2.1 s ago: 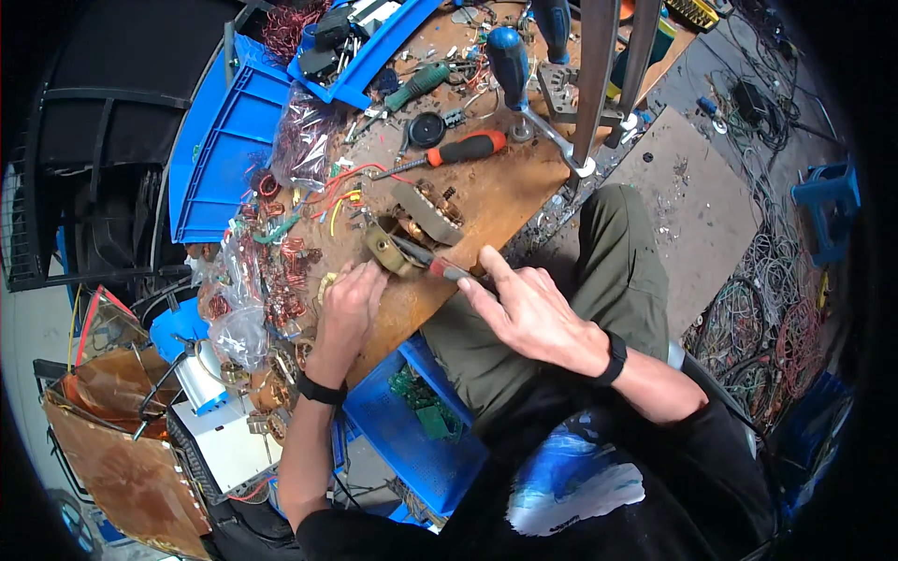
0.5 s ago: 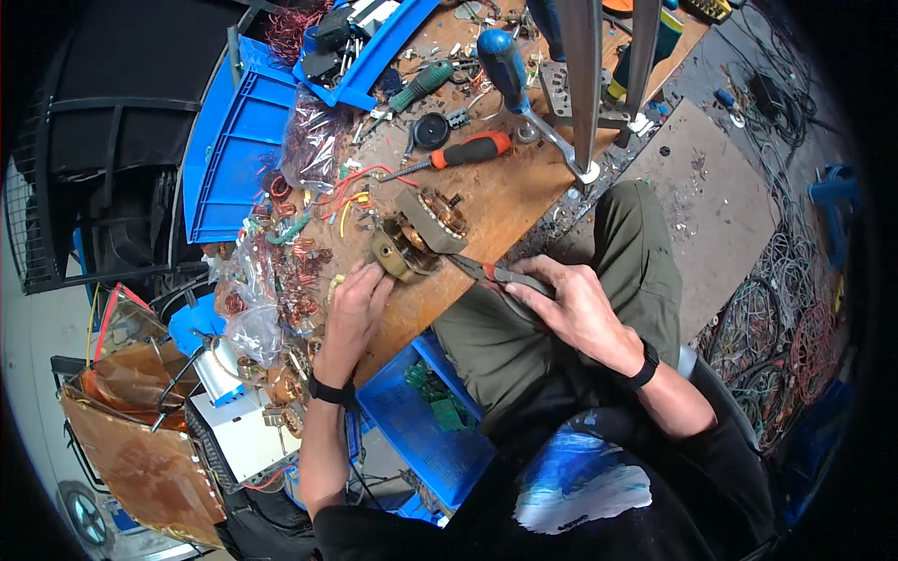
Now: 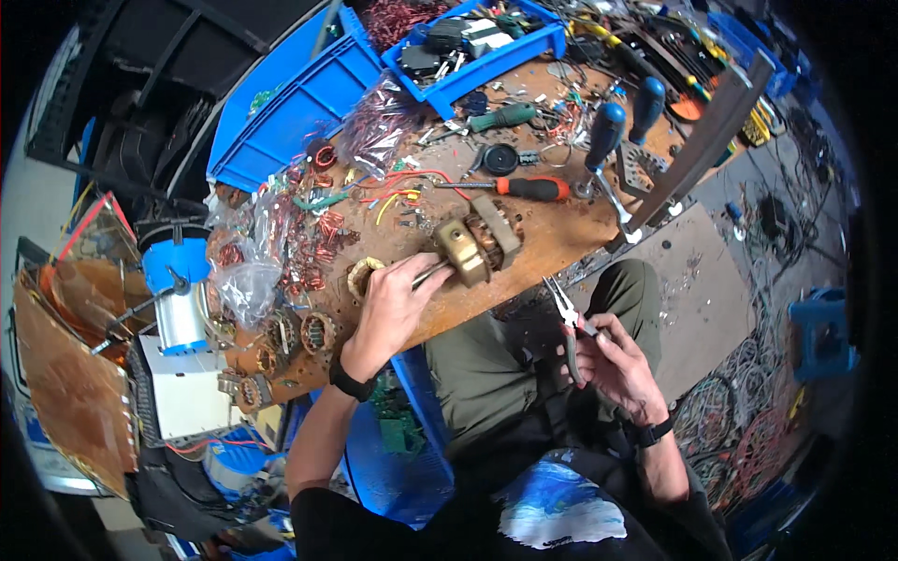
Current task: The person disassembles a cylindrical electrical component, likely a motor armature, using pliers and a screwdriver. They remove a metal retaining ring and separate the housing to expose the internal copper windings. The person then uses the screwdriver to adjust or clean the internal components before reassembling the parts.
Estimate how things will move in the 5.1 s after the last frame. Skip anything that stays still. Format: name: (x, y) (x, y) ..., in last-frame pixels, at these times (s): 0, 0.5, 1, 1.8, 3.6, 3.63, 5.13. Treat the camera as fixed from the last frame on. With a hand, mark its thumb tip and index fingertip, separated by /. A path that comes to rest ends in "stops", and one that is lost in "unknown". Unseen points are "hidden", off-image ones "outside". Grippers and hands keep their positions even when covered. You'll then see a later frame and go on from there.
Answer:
electric motor with brass housing: (477, 241) (496, 245) (498, 242) (501, 248) (542, 231) (544, 231) (520, 241)
red and grey long-nose pliers: (571, 323) (569, 301) (546, 268) (558, 252) (478, 199) stops
left hand: (443, 275)/(437, 262) (493, 280)/(486, 260) (513, 266)/(510, 233) (519, 283)/(470, 224) (551, 265)/(534, 186) (552, 266)/(534, 187) (534, 282)/(507, 199)
right hand: (601, 333)/(587, 328) (575, 337)/(587, 289) (560, 290)/(567, 250) (575, 266)/(573, 239) (555, 268)/(563, 187) (558, 268)/(563, 188) (540, 277)/(546, 198)

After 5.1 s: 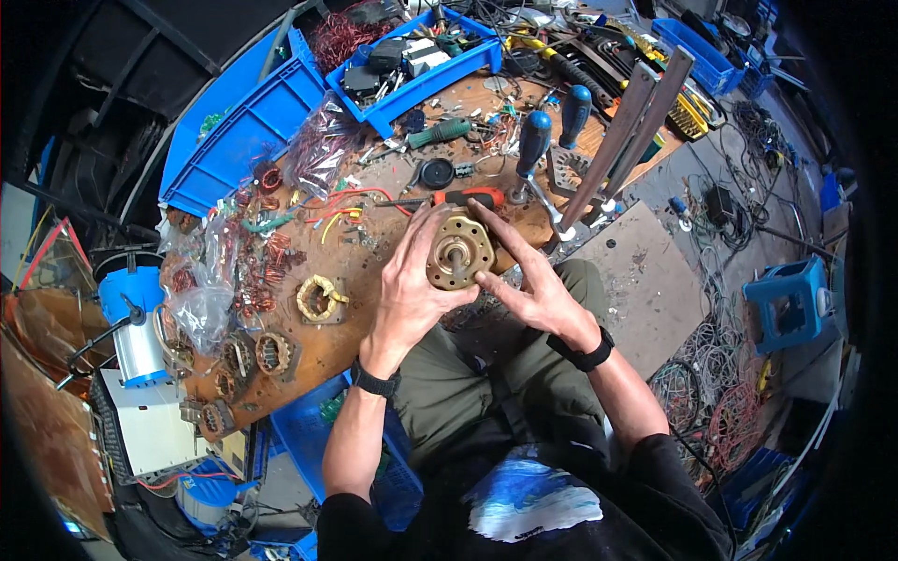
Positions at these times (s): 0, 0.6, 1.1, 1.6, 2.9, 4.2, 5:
electric motor with brass housing: (457, 248) (416, 261) (413, 263) (427, 278) (408, 314) (417, 314) (425, 290)
left hand: (474, 287)/(443, 209) (408, 307)/(363, 249) (431, 297)/(383, 232) (423, 315)/(407, 245) (399, 357)/(361, 284) (402, 357)/(383, 277) (413, 340)/(376, 265)
right hand: (480, 281)/(480, 206) (452, 301)/(447, 231) (456, 296)/(437, 224) (453, 310)/(417, 229) (448, 334)/(430, 273) (447, 344)/(433, 271) (457, 320)/(437, 236)

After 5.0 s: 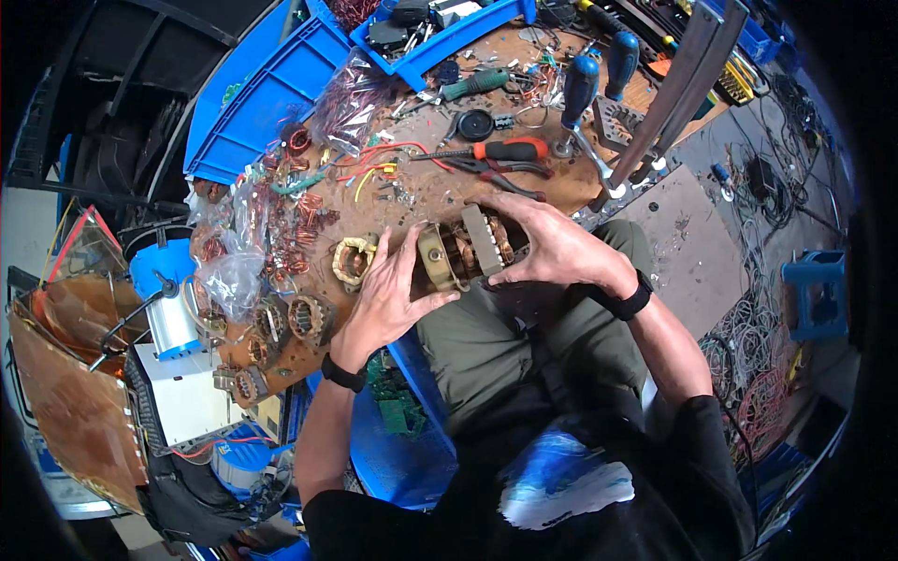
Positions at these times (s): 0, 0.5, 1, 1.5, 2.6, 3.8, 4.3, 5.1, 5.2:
electric motor with brass housing: (464, 248) (445, 228) (454, 227) (446, 204) (434, 205) (429, 207) (448, 209) stops
orange and black screwdriver: (491, 151) (491, 151) (491, 151) (491, 151) (491, 151) (491, 151) (496, 149) (534, 175) (541, 179)
left hand: (452, 301)/(412, 223) (460, 276)/(395, 231) (459, 282)/(408, 232) (460, 264)/(405, 224) (455, 168)/(445, 154) (454, 169)/(448, 165) (461, 157)/(448, 143) (467, 159)/(462, 148) (467, 159)/(463, 147)
right hand: (498, 281)/(477, 191) (497, 223)/(449, 165) (496, 276)/(500, 196) (483, 227)/(488, 169) (646, 449)/(664, 478) (560, 232)/(555, 216) (514, 159)/(513, 129) (554, 197)/(562, 168) (557, 202)/(565, 175)

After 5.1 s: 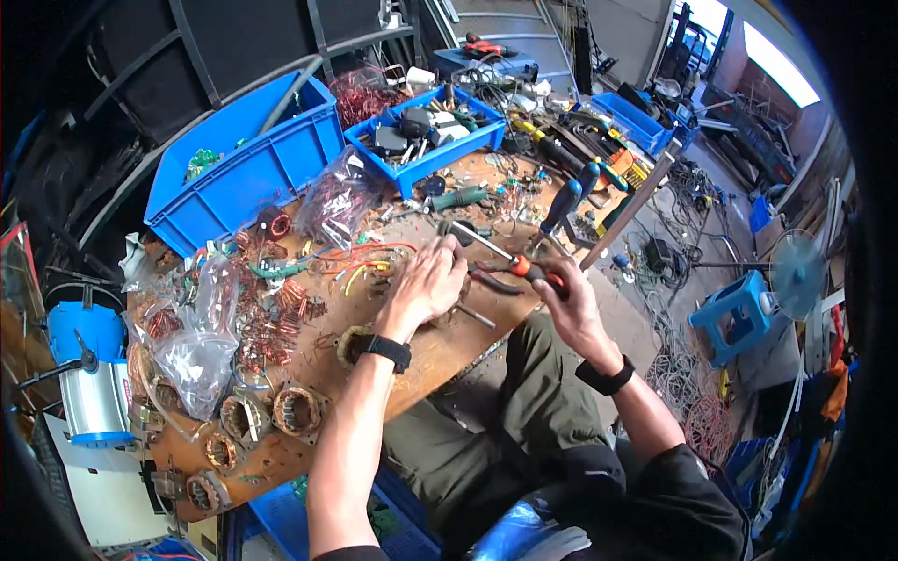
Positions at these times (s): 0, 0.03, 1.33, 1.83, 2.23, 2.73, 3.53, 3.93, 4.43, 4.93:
electric motor with brass housing: (439, 303) (438, 305) (426, 302) (425, 306) (429, 304) (460, 311) hidden hidden hidden hidden
orange and black screwdriver: (525, 268) (529, 270) (519, 335) (521, 332) (526, 329) (535, 331) (543, 336) stops
left hand: (460, 259)/(449, 250) (461, 258)/(450, 250) (450, 270)/(440, 274) (447, 273)/(439, 273) (446, 273)/(442, 278) (458, 284)/(458, 280) (465, 299)/(463, 280) stops
right hand: (538, 284)/(540, 262) (540, 288)/(542, 268) (529, 345)/(516, 330) (533, 334)/(514, 337) (535, 325)/(515, 332) (543, 330)/(521, 340) (552, 347)/(534, 349) (554, 347)/(533, 347) (553, 347)/(534, 345) (554, 341)/(538, 339)

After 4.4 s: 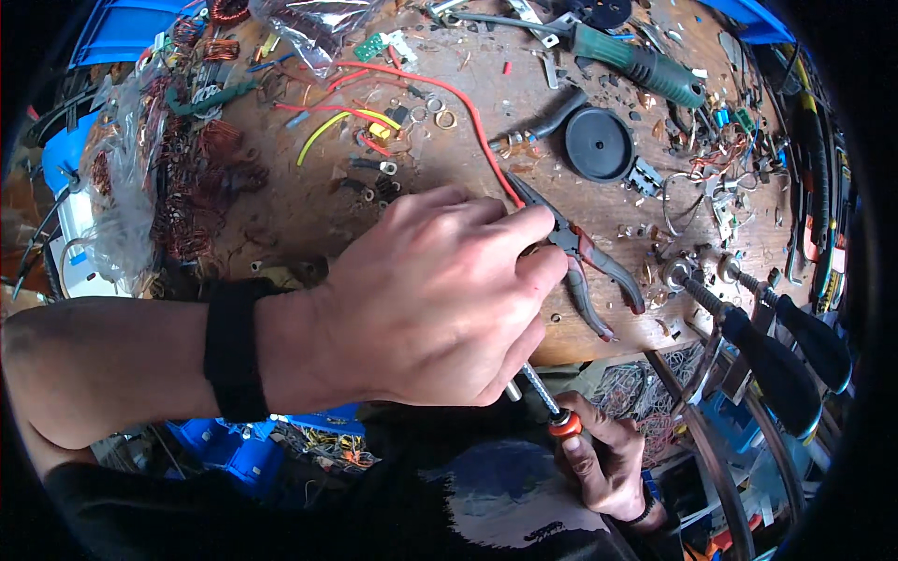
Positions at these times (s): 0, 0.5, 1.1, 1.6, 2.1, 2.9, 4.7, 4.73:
electric motor with brass housing: hidden hidden (467, 311) (439, 262) (431, 250) (441, 274) (455, 269) (452, 276)
orange and black screwdriver: (565, 425) (566, 425) (553, 402) (530, 417) (511, 403) (511, 415) (579, 426) (578, 427)
left hand: (497, 320)/(527, 269) (504, 320)/(529, 274) (504, 258)/(518, 226) (501, 218)/(502, 212) (495, 212)/(490, 198) (500, 230)/(501, 212) (475, 269)/(499, 217) (467, 289)/(495, 239)
right hand: (560, 439)/(550, 404) (569, 435)/(563, 400) (556, 416)/(538, 377) (528, 446)/(536, 392) (513, 430)/(520, 379) (531, 412)/(493, 393) (568, 446)/(586, 409) (569, 446)/(587, 410)

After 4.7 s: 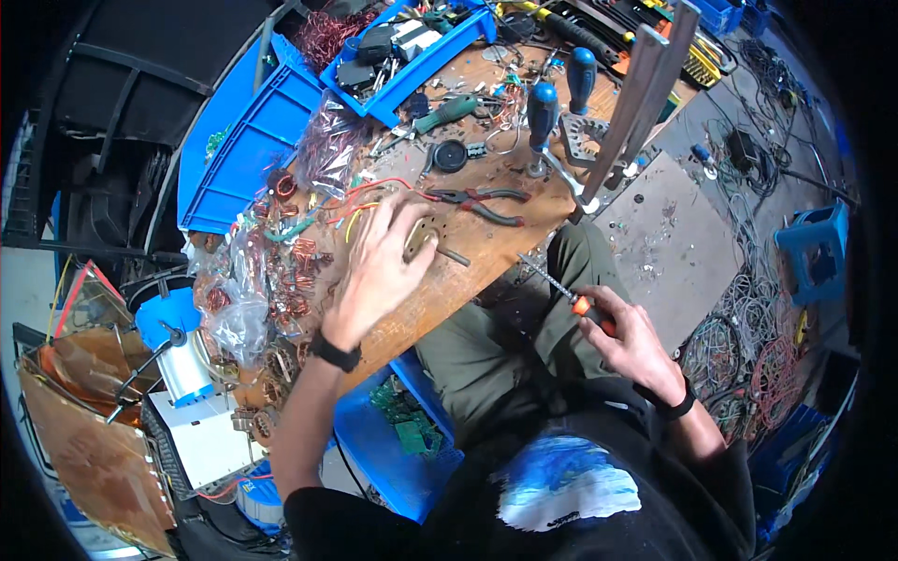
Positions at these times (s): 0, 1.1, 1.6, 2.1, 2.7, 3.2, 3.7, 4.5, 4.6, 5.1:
electric motor with brass housing: (417, 234) (420, 243) (427, 241) (422, 242) (428, 237) (430, 236) (425, 255) (436, 297) stops
orange and black screwdriver: (582, 307) (587, 316) (591, 317) (586, 319) (584, 313) (590, 315) (578, 291) (450, 266) (453, 265) (460, 263)
left hand: (427, 237)/(423, 209) (424, 254)/(415, 216) (429, 272)/(422, 239) (444, 289)/(399, 242) (434, 290)/(396, 248) (457, 259)/(392, 221) (444, 289)/(389, 253) (457, 329)/(400, 275) (453, 331)/(397, 277) (449, 338)/(388, 281)
right hand: (587, 325)/(582, 294) (591, 331)/(588, 303) (594, 334)/(594, 307) (588, 334)/(587, 307) (587, 328)/(585, 300) (593, 333)/(593, 308) (574, 309)/(581, 288) (465, 321)/(448, 258) (464, 319)/(450, 254) (475, 313)/(453, 255)

